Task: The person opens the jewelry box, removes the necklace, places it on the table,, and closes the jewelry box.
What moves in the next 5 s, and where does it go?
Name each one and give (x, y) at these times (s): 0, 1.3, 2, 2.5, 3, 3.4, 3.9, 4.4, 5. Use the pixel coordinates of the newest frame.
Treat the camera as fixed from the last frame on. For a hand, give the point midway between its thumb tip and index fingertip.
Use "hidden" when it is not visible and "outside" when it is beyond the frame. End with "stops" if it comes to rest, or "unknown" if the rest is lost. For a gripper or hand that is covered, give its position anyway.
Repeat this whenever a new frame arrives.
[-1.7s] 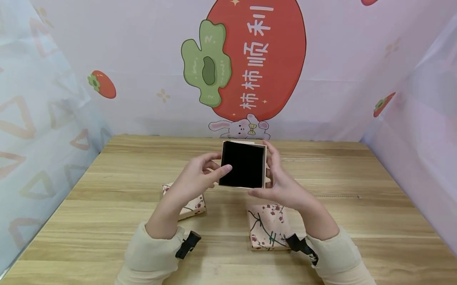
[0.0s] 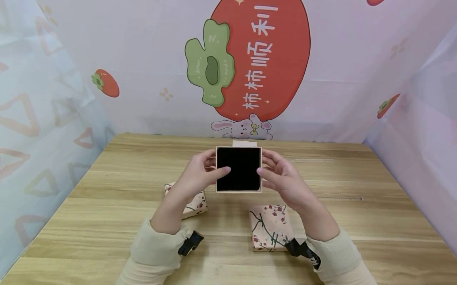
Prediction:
peach square jewelry box base: (239, 169) (249, 167) (249, 168) (242, 163) (241, 161) (241, 162) (235, 158) (234, 163) (226, 168)
plain black foam insert: (239, 169) (248, 167) (248, 168) (242, 163) (241, 162) (241, 163) (234, 157) (232, 163) (226, 165)
floral jewelry box lid: (271, 227) (271, 227) (271, 227) (271, 227) (271, 227) (272, 229) (273, 220) (270, 181) (252, 165)
left hand: (225, 162) (224, 161) (224, 156) (218, 153) (217, 152) (217, 152) (211, 149) (214, 152) (223, 157)
right hand: (255, 160) (257, 161) (260, 157) (268, 182) (263, 229) (266, 236) (270, 222) (270, 187) (250, 172)

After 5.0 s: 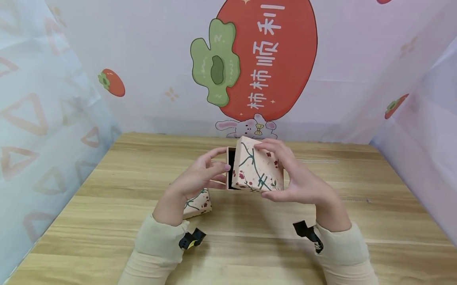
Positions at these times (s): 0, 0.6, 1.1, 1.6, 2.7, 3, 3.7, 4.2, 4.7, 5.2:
peach square jewelry box base: (231, 169) (229, 174) (228, 179) hidden hidden hidden hidden hidden hidden hidden
floral jewelry box lid: (258, 165) (254, 167) (253, 165) (250, 166) (249, 166) (247, 165) (247, 162) (252, 168) (249, 176) (249, 181)
left hand: (228, 157) (229, 157) (226, 155) (226, 156) (226, 149) (226, 151) (224, 150) (232, 160) (236, 179) (234, 184)
right hand: (256, 172) (251, 173) (249, 171) (246, 171) (244, 170) (242, 170) (254, 164) (258, 169) (254, 176) (253, 181)

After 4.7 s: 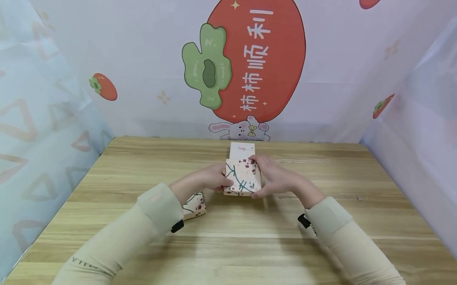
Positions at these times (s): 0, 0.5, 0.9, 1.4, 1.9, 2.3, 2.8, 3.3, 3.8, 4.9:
floral jewelry box lid: (191, 204) (191, 204) (191, 204) (191, 204) (191, 204) (191, 204) (185, 198) (188, 199) (189, 203) (230, 175)
left hand: (230, 181) (228, 186) (225, 186) (224, 186) (207, 168) (181, 176) (173, 195) (171, 203) (171, 205) (204, 175)
right hand: (248, 177) (247, 182) (245, 182) (245, 179) (239, 166) (215, 169) (193, 189) (191, 196) (193, 200) (234, 179)

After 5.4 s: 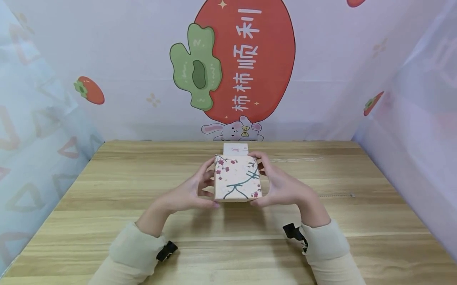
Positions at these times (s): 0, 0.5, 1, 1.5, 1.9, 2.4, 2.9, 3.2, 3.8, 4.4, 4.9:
floral jewelry box lid: (238, 177) (241, 177) (244, 177) (244, 177) (244, 177) (242, 176) (248, 174) (244, 171) (244, 166) (255, 153) (263, 171)
peach square jewelry box base: hidden hidden hidden hidden hidden (238, 202) (234, 200) (236, 199) (239, 197) (227, 176) (208, 167)
black foam insert with necklace: hidden hidden hidden hidden hidden hidden hidden hidden (239, 199) (226, 176) (208, 168)
left hand: (215, 179) (218, 178) (220, 179) (220, 180) (220, 180) (220, 181) (219, 182) (219, 181) (223, 184) (207, 178) (187, 171)
right hand: (246, 179) (250, 179) (252, 179) (254, 178) (248, 179) (248, 178) (251, 178) (249, 174) (249, 169) (261, 157) (266, 175)

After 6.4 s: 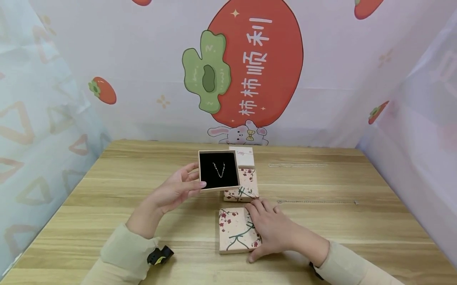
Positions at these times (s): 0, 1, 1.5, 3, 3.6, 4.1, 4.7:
peach square jewelry box base: (218, 170) (232, 166) (235, 171) (237, 171) (236, 171) (236, 179) (224, 179)
black foam insert with necklace: (218, 170) (231, 167) (234, 171) (239, 170) (238, 169) (241, 164) (244, 160)
left hand: (201, 173) (215, 170) (219, 174) (221, 173) (219, 174) (217, 177) (205, 180)
right hand: (243, 232) (241, 162) (243, 165) (248, 158) (249, 156) (253, 153) (258, 150)

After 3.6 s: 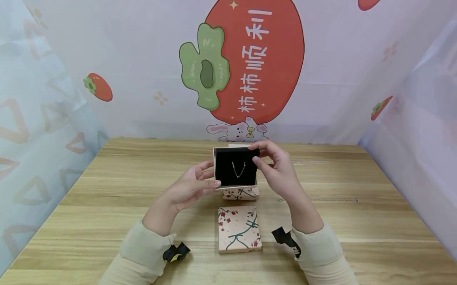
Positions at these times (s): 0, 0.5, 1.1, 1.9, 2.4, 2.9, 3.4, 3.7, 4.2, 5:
peach square jewelry box base: (235, 169) (235, 178) (223, 178) (213, 184) (202, 187) (199, 193) (195, 195) (196, 197) stops
black foam insert with necklace: (237, 167) (240, 162) (243, 158) (244, 155) (243, 167) (239, 173) (239, 177) stops
left hand: (218, 172) (216, 175) (204, 179) (194, 185) (182, 188) (181, 193) (178, 194) (176, 195) (171, 194) (207, 168)
right hand: (249, 154) (253, 150) (257, 147) (262, 145) (256, 154) (251, 158) stops

